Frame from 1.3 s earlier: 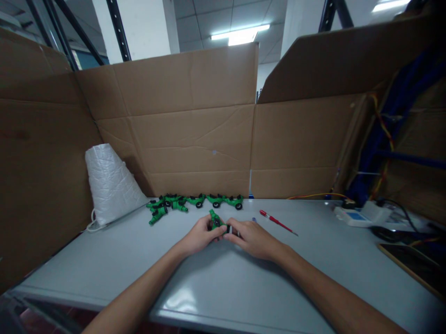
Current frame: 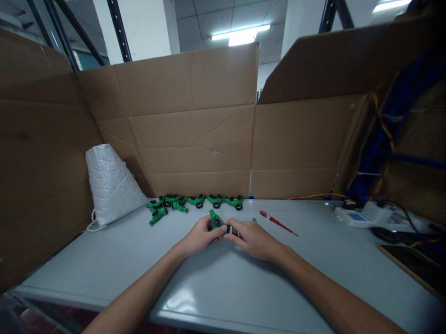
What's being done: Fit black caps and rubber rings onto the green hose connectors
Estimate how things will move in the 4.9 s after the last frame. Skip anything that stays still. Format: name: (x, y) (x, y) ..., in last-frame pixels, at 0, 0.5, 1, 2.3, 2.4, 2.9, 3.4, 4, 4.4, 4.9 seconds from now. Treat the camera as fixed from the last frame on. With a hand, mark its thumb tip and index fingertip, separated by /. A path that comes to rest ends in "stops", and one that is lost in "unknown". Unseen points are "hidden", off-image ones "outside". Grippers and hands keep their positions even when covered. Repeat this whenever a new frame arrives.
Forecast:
green Y-shaped hose connector with black cap: (218, 223) (218, 223) (218, 223) (217, 221) (216, 219) (205, 209) stops
left hand: (228, 228)/(224, 229) (228, 228)/(224, 229) (228, 228)/(224, 229) (226, 226)/(223, 225) (225, 223)/(221, 222) (214, 210)/(211, 209) (218, 212)/(214, 212) stops
right hand: (226, 237)/(229, 235) (226, 237)/(229, 234) (226, 238)/(229, 235) (226, 235)/(229, 232) (226, 233)/(228, 230) (225, 243)/(228, 237) (227, 249)/(231, 246) (229, 233)/(230, 236) (238, 219)/(237, 222) (235, 228)/(239, 229)

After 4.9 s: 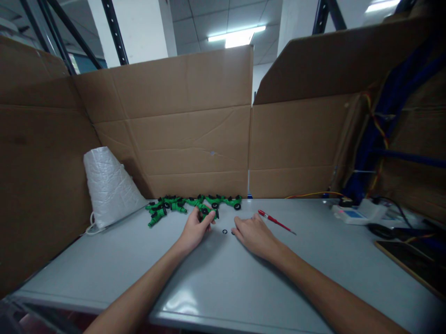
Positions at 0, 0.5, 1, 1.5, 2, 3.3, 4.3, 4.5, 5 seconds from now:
green Y-shaped hose connector with black cap: (206, 212) (206, 212) (205, 211) (206, 212) (211, 217) (211, 219) (212, 222) (212, 221) (207, 215)
left hand: (215, 212)/(211, 213) (216, 213)/(211, 215) (215, 212)/(211, 214) (215, 213)/(211, 215) (221, 220)/(216, 221) (221, 220)/(216, 222) (223, 229)/(217, 220) (223, 229)/(215, 217) (218, 217)/(211, 219)
right hand: (233, 229)/(238, 229) (236, 229)/(237, 231) (236, 231)/(236, 232) (233, 229)/(235, 230) (232, 221)/(231, 224) (228, 224)/(225, 226) stops

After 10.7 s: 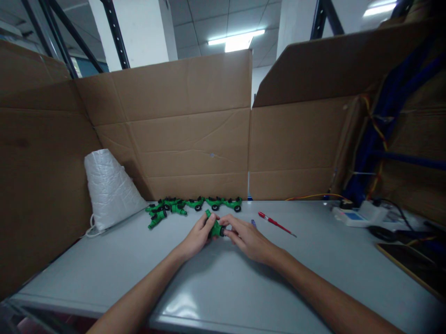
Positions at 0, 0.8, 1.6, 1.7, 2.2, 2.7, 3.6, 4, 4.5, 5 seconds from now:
right hand: (227, 233)/(219, 228) (228, 239)/(214, 238) (229, 241)/(218, 240) (229, 240)/(218, 239) (226, 238)/(215, 237) (226, 232)/(223, 226) (228, 227)/(228, 227) (228, 228)/(227, 228) stops

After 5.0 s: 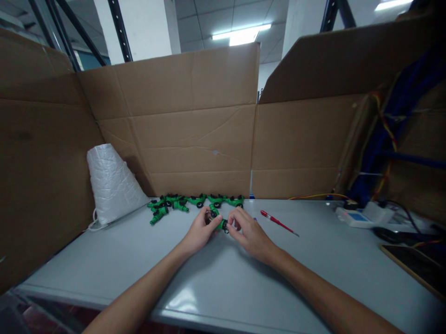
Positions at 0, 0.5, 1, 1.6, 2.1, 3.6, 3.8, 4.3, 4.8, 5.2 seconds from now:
left hand: (222, 216)/(215, 217) (218, 211)/(214, 213) (220, 214)/(217, 215) (217, 210)/(218, 216) (212, 206)/(219, 220) (220, 213)/(223, 222) (221, 214)/(224, 222) (223, 216)/(223, 216) (222, 223)/(220, 208) (223, 222)/(223, 212)
right hand: (231, 225)/(230, 228) (229, 222)/(231, 226) (228, 224)/(229, 227) (228, 222)/(224, 223) (228, 226)/(218, 222) (226, 220)/(221, 217) (228, 219)/(222, 217) (224, 222)/(226, 212) (225, 222)/(221, 210) (227, 221)/(222, 208)

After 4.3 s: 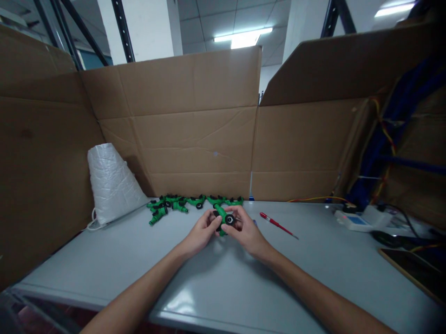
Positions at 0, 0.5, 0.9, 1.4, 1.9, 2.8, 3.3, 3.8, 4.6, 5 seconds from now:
left hand: (223, 218)/(223, 217) (221, 224)/(219, 209) (222, 224)/(223, 213) (221, 222)/(223, 215) (222, 223)/(223, 217) (224, 226)/(218, 227) (225, 229)/(220, 227) (226, 229)/(220, 229) (224, 226)/(220, 226) (226, 230)/(223, 227)
right hand: (224, 224)/(226, 214) (225, 224)/(221, 212) (227, 223)/(222, 210) (227, 218)/(221, 214) (228, 219)/(221, 215) (227, 219)/(221, 219) (228, 222)/(222, 223) (229, 221)/(223, 223) (228, 219)/(221, 219) (228, 222)/(223, 223)

